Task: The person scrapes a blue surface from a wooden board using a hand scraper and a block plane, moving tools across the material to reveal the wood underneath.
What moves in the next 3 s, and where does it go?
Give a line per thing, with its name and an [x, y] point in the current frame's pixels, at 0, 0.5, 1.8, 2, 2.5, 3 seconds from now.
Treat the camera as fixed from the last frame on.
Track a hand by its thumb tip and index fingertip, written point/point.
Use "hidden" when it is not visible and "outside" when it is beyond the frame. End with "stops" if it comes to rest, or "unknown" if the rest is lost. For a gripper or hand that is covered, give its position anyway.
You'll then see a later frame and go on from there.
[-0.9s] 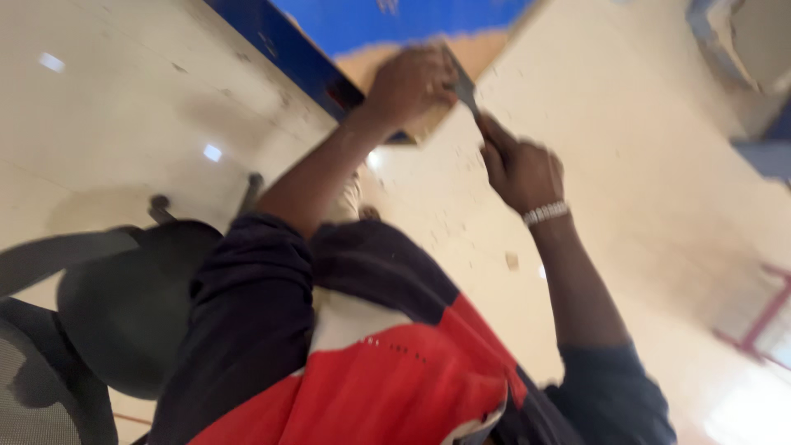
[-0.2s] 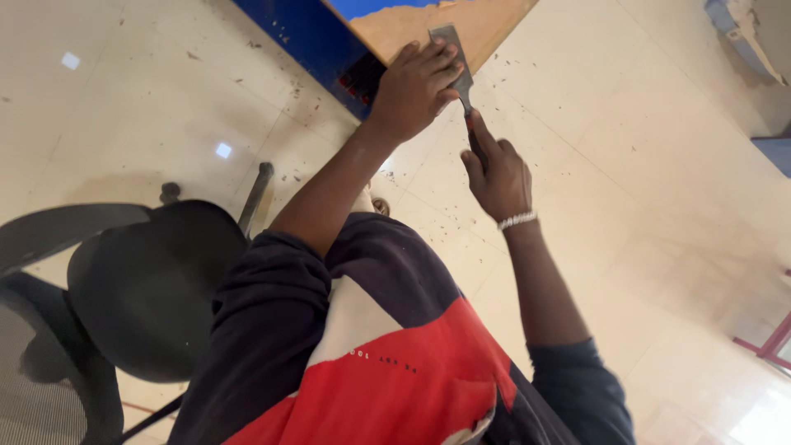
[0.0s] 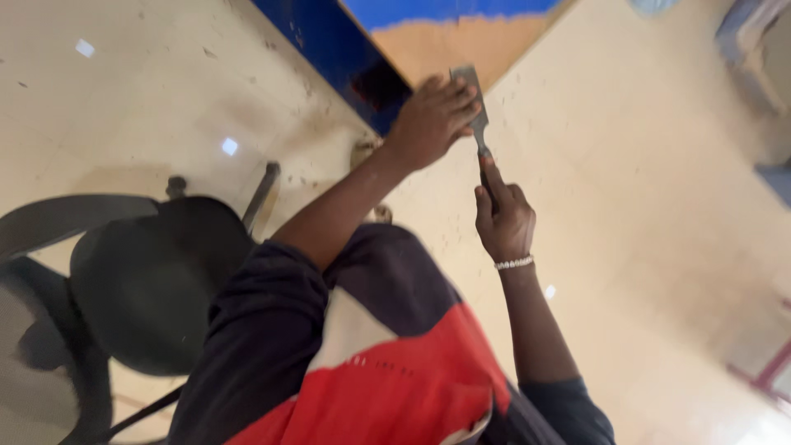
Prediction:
flat metal chisel scraper with dark handle: [478, 129] [474, 93] [443, 27] outside outside outside
left hand: [472, 131]/[476, 98] [475, 103]/[474, 62] [441, 59]/[437, 4] [454, 16]/outside outside [442, 33]/outside
right hand: [480, 186]/[489, 154] [475, 156]/[482, 120] [457, 97]/[458, 50] [458, 60]/[462, 12] [463, 9]/outside [467, 38]/outside

